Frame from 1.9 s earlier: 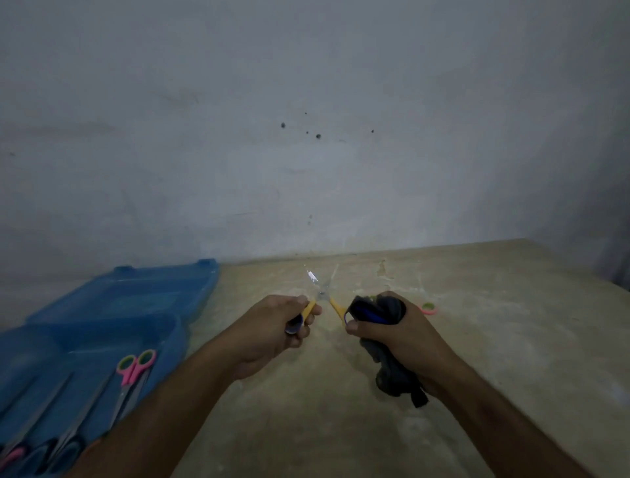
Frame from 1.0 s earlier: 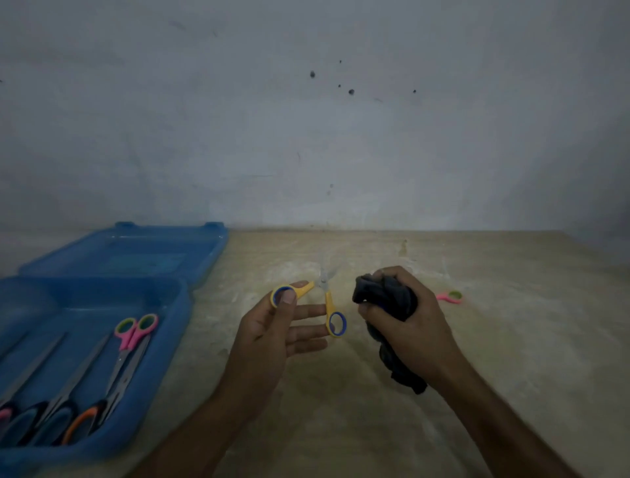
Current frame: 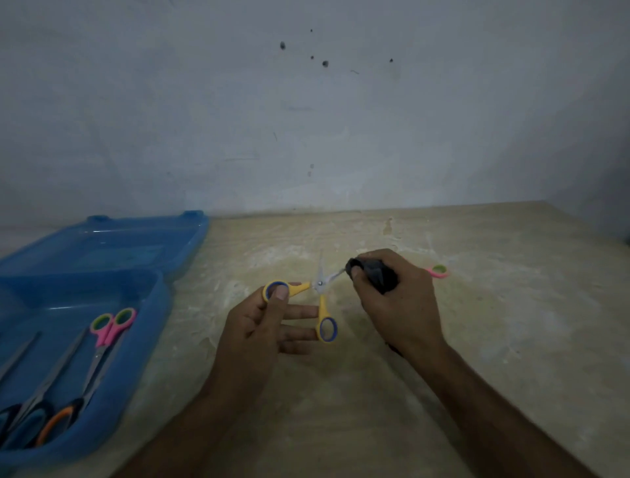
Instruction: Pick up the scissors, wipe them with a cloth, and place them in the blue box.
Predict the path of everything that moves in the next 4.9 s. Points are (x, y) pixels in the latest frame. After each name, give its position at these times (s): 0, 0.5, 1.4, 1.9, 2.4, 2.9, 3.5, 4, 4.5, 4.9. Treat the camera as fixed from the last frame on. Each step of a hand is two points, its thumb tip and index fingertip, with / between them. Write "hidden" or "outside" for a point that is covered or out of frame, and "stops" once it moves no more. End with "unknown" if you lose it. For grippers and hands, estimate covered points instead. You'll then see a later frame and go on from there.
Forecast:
small yellow and blue scissors: (315, 290) (314, 289) (312, 291) (316, 298) (315, 299) (312, 297) (293, 271) (307, 274) (282, 292) (285, 294)
dark cloth: (374, 275) (373, 277) (356, 283) (357, 259) (363, 275) (345, 293) (352, 309) (370, 326) (367, 306) (341, 298)
left hand: (281, 288)/(302, 291) (284, 286)/(305, 288) (279, 284)/(301, 285) (283, 288)/(298, 295) (285, 290)/(299, 296) (285, 290)/(301, 296) (256, 272)/(278, 270) (306, 313)/(318, 272) (269, 275)/(275, 263) (264, 275)/(266, 278)
right hand: (356, 270)/(358, 266) (353, 268)/(354, 266) (341, 280)/(341, 270) (340, 264)/(339, 252) (345, 275)/(346, 264) (326, 293)/(327, 280) (314, 303)/(329, 313) (331, 298)/(341, 316) (341, 275)/(339, 284) (321, 304)/(321, 281)

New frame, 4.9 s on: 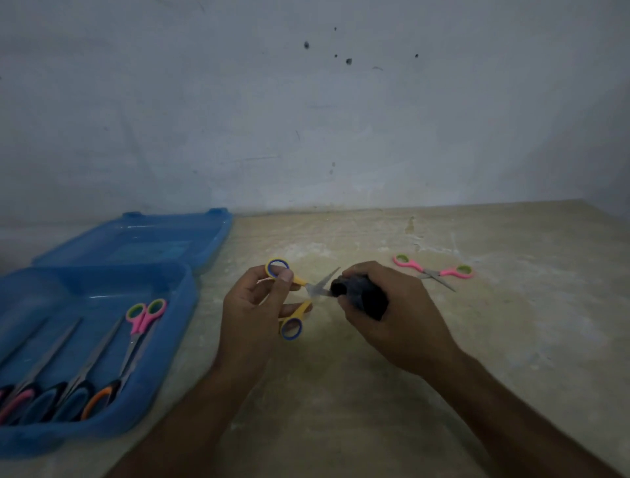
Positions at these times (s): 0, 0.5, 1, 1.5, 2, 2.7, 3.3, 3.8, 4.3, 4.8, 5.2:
small yellow and blue scissors: (307, 291) (312, 286) (315, 291) (320, 296) (325, 304) (307, 279) (324, 278) (102, 259) (90, 329) stops
dark cloth: (362, 296) (372, 290) (382, 282) (358, 298) (361, 294) (349, 316) (359, 324) (277, 367) (257, 405) (287, 377) (525, 313)
left hand: (286, 272)/(288, 275) (285, 273)/(286, 278) (289, 277)/(290, 283) (301, 285)/(302, 289) (302, 288)/(301, 291) (284, 276)/(286, 280) (306, 283)/(311, 292) (119, 220)/(140, 219) (115, 308)/(106, 318) (176, 271)/(176, 271) (400, 277)/(405, 274)
right hand: (342, 301)/(342, 279) (358, 293)/(356, 282) (365, 286)/(366, 270) (343, 299)/(342, 287) (345, 298)/(347, 289) (313, 320)/(339, 327) (327, 304)/(338, 321) (244, 369)/(264, 368) (228, 411)/(236, 392) (252, 382)/(269, 368) (486, 303)/(498, 313)

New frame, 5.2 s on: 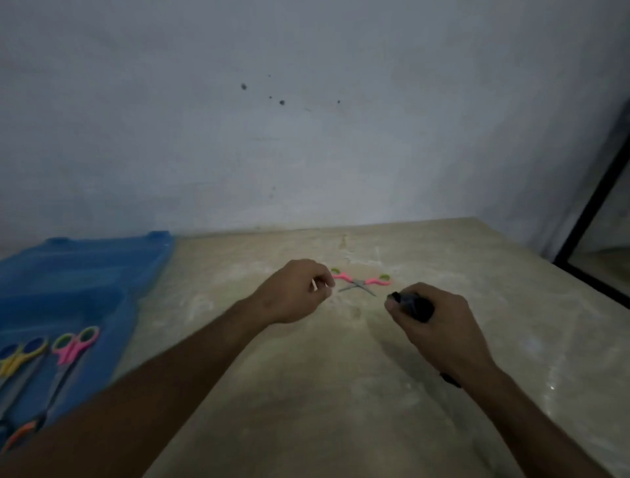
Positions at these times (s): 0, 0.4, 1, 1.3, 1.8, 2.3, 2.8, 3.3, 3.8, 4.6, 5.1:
small pink scissors: (358, 283) (358, 279) (305, 265) (274, 281) (248, 290) (244, 286) (242, 293) (254, 294) (255, 294) (243, 286) (247, 290)
dark cloth: (415, 306) (433, 313) (366, 319) (305, 327) (283, 334) (290, 328) (278, 303) (281, 309) (294, 294) (318, 297) (310, 292)
left hand: (327, 286)/(332, 284) (340, 272)/(339, 271) (279, 271)/(292, 280) (241, 283)/(259, 281) (219, 289)/(237, 283) (216, 288)/(237, 281) (228, 292)/(251, 290) (228, 294)/(250, 292) (224, 292)/(247, 292) (214, 288)/(234, 288) (220, 290)/(238, 290)
right hand: (389, 302)/(398, 309) (411, 305)/(418, 311) (333, 283)/(333, 297) (274, 292)/(284, 319) (253, 301)/(258, 323) (278, 282)/(275, 294) (262, 301)/(266, 289) (270, 307)/(263, 287) (289, 299)/(278, 278) (313, 270)/(293, 277) (306, 276)/(299, 278)

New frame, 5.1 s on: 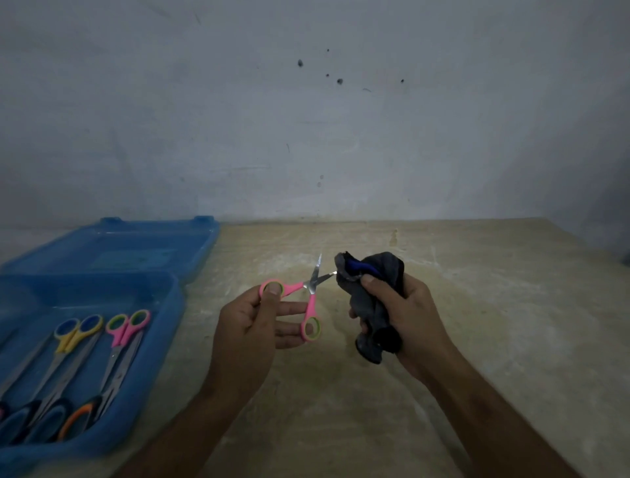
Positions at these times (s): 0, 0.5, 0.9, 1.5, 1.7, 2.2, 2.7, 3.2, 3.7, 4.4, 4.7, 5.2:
small pink scissors: (306, 290) (319, 298) (325, 307) (319, 306) (320, 321) (325, 315) (328, 320) (308, 274) (315, 267) (298, 294) (296, 290) (307, 299)
dark cloth: (372, 296) (374, 288) (366, 291) (370, 287) (343, 303) (350, 294) (366, 285) (359, 339) (360, 333) (356, 320) (356, 318) (348, 306)
left hand: (275, 286)/(294, 287) (283, 289)/(306, 295) (290, 295)/(310, 307) (288, 295)/(305, 301) (294, 299)/(312, 304) (300, 302)/(316, 308) (300, 302)/(316, 308) (273, 279)/(295, 271) (288, 283)/(280, 259) (280, 287)/(290, 276) (270, 287)/(280, 280) (288, 297)/(293, 292)
right hand: (368, 278)/(359, 278) (363, 274)/(366, 275) (361, 278)/(364, 267) (364, 284)/(368, 270) (337, 306)/(338, 284) (347, 292)/(349, 276) (363, 291)/(363, 271) (326, 311)/(338, 329) (331, 305)/(342, 319) (327, 308)/(339, 293) (346, 294)/(348, 273) (319, 306)/(332, 292)

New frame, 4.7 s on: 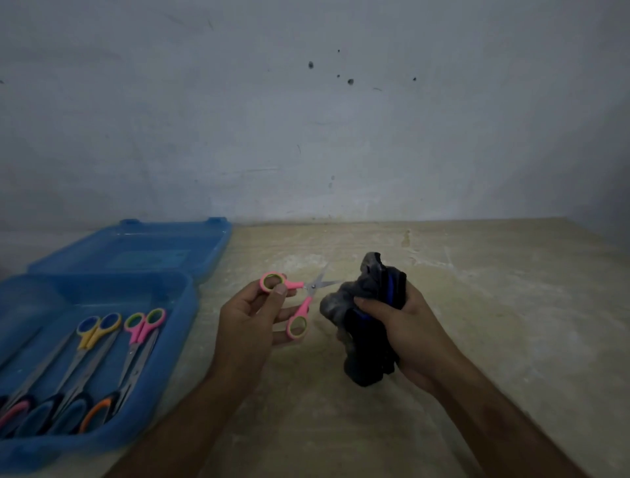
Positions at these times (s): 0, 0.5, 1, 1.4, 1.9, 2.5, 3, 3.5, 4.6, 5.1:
small pink scissors: (306, 291) (317, 300) (319, 294) (322, 298) (322, 300) (318, 295) (317, 300) (309, 316) (311, 283) (288, 277)
dark cloth: (366, 319) (358, 307) (369, 298) (381, 295) (364, 306) (386, 295) (373, 300) (343, 316) (343, 333) (348, 328)
left hand: (280, 288)/(290, 280) (298, 297)/(304, 292) (292, 292)/(300, 289) (292, 295)/(299, 295) (296, 297)/(303, 297) (289, 292)/(296, 292) (292, 295)/(297, 293) (302, 303)/(305, 301) (296, 301)/(301, 300) (274, 284)/(269, 276)
right hand: (357, 295)/(358, 273) (329, 307)/(342, 293) (349, 292)/(356, 289) (361, 281)/(377, 288) (340, 297)/(356, 301) (369, 281)/(385, 290) (355, 294)/(369, 289) (334, 324)/(338, 307) (315, 327)/(331, 326) (324, 317)/(342, 314)

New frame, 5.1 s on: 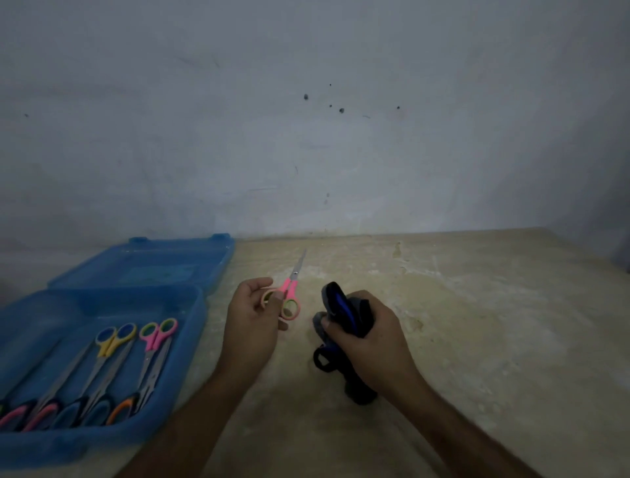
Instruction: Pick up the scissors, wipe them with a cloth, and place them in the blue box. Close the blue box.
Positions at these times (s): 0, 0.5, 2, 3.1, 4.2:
small pink scissors: (290, 285) (98, 278) (11, 357) (11, 357) hidden
dark cloth: (345, 330) (233, 412) (238, 436) stops
blue plastic box with hinged lid: (120, 328) (120, 328) (140, 341) (114, 343) (126, 339)
left hand: (278, 292)/(273, 284) (72, 254)/(90, 252) outside outside outside
right hand: (324, 319)/(339, 316) (235, 411)/(254, 386) (198, 269)/(207, 275) (77, 354)/(84, 306) (108, 435)/(116, 360)

